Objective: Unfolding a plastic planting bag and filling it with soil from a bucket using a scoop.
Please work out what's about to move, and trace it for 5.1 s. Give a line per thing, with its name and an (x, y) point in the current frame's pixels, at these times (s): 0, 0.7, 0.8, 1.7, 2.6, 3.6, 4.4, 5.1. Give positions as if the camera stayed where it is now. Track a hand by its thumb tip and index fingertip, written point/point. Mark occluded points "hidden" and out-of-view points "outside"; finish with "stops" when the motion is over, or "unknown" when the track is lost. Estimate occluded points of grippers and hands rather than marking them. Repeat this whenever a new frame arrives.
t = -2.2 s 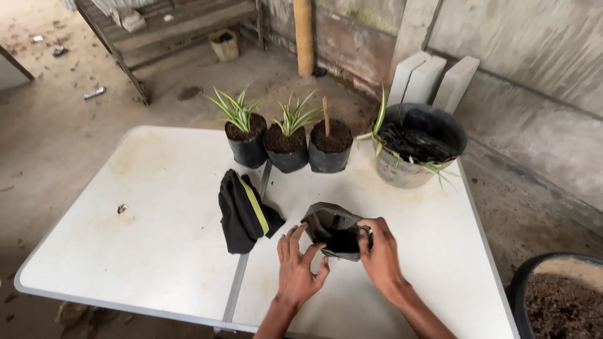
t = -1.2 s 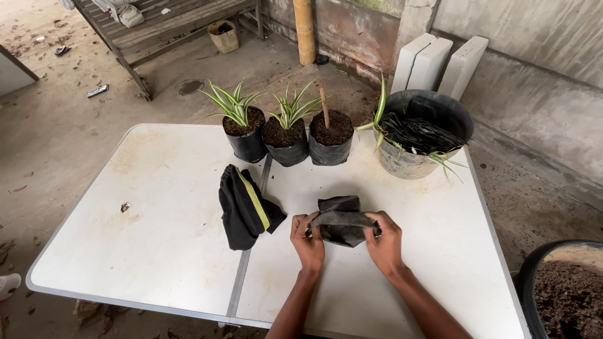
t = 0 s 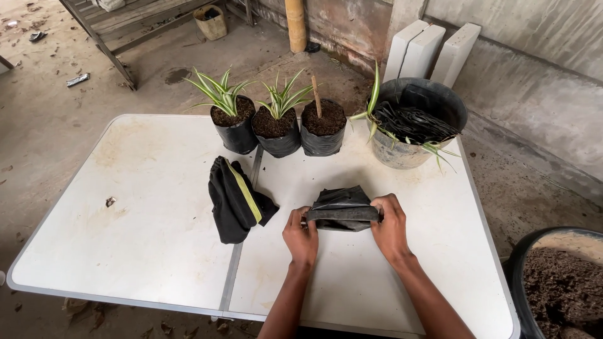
left hand: (308, 217)/(309, 210) (312, 217)/(311, 213) (313, 216)/(311, 213) (315, 222)/(312, 213) (311, 214)/(312, 212) (317, 218)/(323, 219) (318, 224)/(315, 210) (324, 224)/(320, 228)
right hand: (375, 214)/(374, 206) (379, 213)/(379, 205) (367, 213)/(369, 200) (387, 212)/(384, 194) (372, 213)/(367, 202) (373, 211)/(358, 215) (356, 211)/(357, 212) (358, 221)/(358, 223)

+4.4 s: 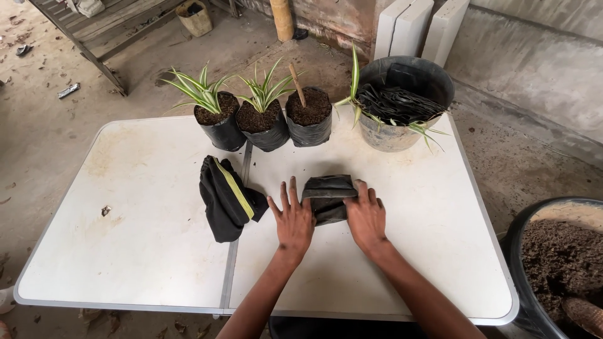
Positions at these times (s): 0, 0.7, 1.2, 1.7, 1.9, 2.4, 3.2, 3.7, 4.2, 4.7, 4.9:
black plastic planting bag: (330, 198) (330, 207) (327, 209) (328, 210) (327, 211) (326, 221) (329, 222) (321, 237) (320, 236) (317, 228) (319, 238)
left hand: (309, 217)/(304, 204) (314, 217)/(310, 222) (249, 204)/(272, 218) (306, 215)/(290, 201) (301, 216)/(297, 207) (299, 210)/(304, 221) (319, 208)/(322, 206) (301, 214)/(306, 213) (313, 214)/(315, 214) (303, 211)/(309, 208) (293, 211)/(303, 210)
right hand: (346, 201)/(347, 202) (347, 212)/(347, 214) (355, 200)/(377, 214) (343, 206)/(349, 186) (348, 204)/(343, 197) (347, 200)/(346, 203) (341, 211)/(343, 192) (349, 221)/(337, 205) (337, 226)/(344, 200) (348, 230)/(343, 204) (352, 235)/(338, 210)

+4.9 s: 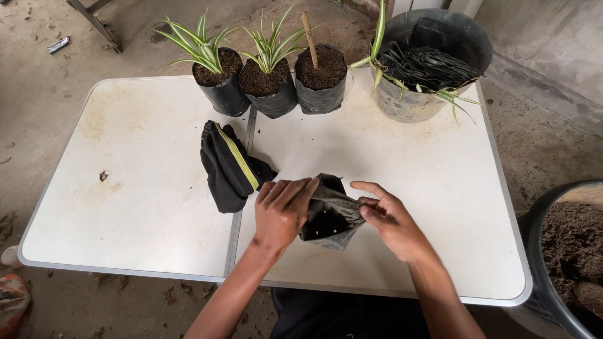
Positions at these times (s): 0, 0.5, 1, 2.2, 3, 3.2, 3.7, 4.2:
black plastic planting bag: (333, 213) (343, 214) (338, 214) (348, 226) (339, 203) (339, 203) (340, 220) (319, 215)
left hand: (306, 184)/(317, 183) (335, 203)/(340, 205) (317, 195)/(322, 197) (317, 207)/(327, 206) (340, 209)/(344, 199) (336, 210)/(336, 196) (333, 223)/(329, 205) (315, 219)/(311, 203)
right hand: (367, 210)/(354, 184) (369, 215)/(368, 185) (371, 220)/(366, 194) (382, 216)/(370, 192) (360, 221)/(378, 194) (360, 226)/(373, 205) (371, 233)/(350, 216) (347, 233)/(348, 202)

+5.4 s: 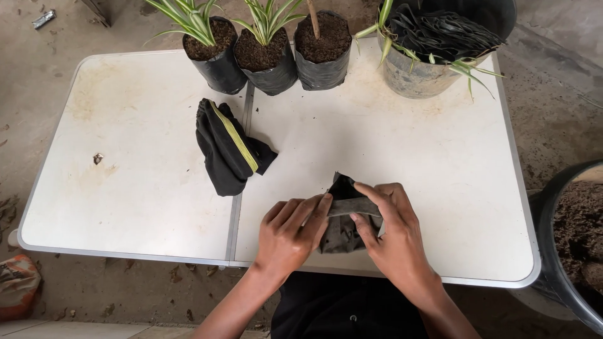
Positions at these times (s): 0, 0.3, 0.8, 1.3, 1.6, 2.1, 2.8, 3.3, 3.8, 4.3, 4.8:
black plastic planting bag: (345, 215) (347, 222) (335, 207) (343, 209) (355, 214) (343, 207) (341, 207) (342, 207) (349, 209) (359, 196) (359, 198)
left hand: (327, 206)/(329, 197) (320, 212)/(326, 199) (297, 221)/(301, 190) (312, 220)/(294, 188) (338, 214)/(339, 211) (324, 207)/(332, 193) (317, 214)/(323, 202) (316, 211)/(326, 196) (336, 220)/(333, 196) (345, 212)/(343, 188) (348, 198)/(343, 187)
right hand: (355, 214)/(357, 183) (383, 217)/(362, 187) (390, 204)/(373, 187) (379, 207)/(378, 186) (383, 207)/(382, 191) (369, 200)/(359, 197) (353, 205)/(363, 197) (372, 219)/(364, 196) (378, 225)/(367, 192) (386, 218)/(382, 185) (371, 216)/(373, 191)

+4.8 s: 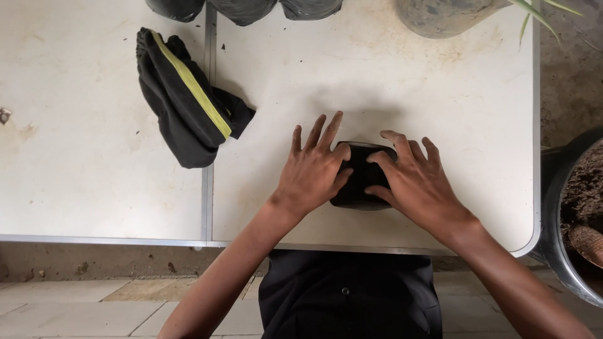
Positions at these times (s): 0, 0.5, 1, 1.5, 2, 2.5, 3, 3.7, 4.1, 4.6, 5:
black plastic planting bag: (363, 175) (359, 160) (324, 162) (295, 180) (407, 164) (544, 191) (541, 186) (560, 185) stops
pink plastic scoop: (588, 245) (588, 245) (588, 245) (588, 245) (588, 245) (588, 245) (602, 263) (557, 224) (599, 210) (570, 212) (594, 207)
left hand: (347, 173)/(342, 159) (360, 182)/(340, 130) (304, 162)/(288, 132) (250, 162)/(295, 163) (373, 135)/(374, 122) (525, 155)/(524, 154) (532, 162)/(516, 133) outside outside outside/(601, 136) outside/(600, 135)
right hand: (373, 193)/(376, 162) (374, 168)/(385, 145) (353, 136)/(345, 126) (313, 143)/(305, 132) (442, 144)/(433, 133) (587, 208)/(591, 189) outside (564, 223)/(561, 219) (600, 211)/outside (577, 221)/(578, 219) outside

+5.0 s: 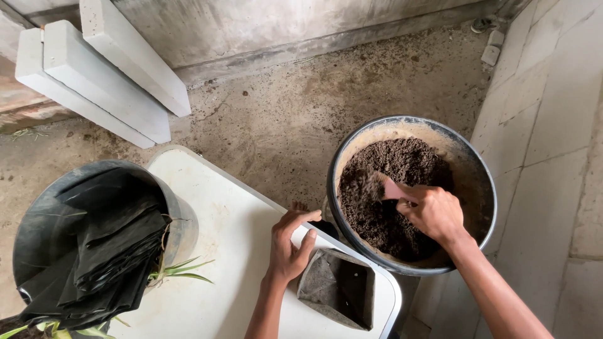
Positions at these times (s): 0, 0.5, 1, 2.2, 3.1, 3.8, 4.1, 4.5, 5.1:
pink plastic scoop: (396, 191) (396, 189) (375, 255) (351, 288) (372, 276) (380, 200) (382, 200) (385, 194) (389, 190)
left hand: (314, 230)/(322, 215) (310, 244)/(308, 223) (305, 287)/(300, 264) (304, 288)/(300, 257) (303, 272)/(289, 245) (335, 212)/(326, 186) (339, 212)/(329, 187) (337, 216)/(328, 191) (336, 218)/(328, 192)
right hand: (415, 201)/(399, 185) (411, 200)/(399, 181) (413, 265)/(388, 247) (382, 303)/(365, 272) (415, 291)/(400, 274) (389, 214)/(381, 201) (387, 207)/(388, 203) (396, 204)/(396, 200) (393, 201)/(393, 199)

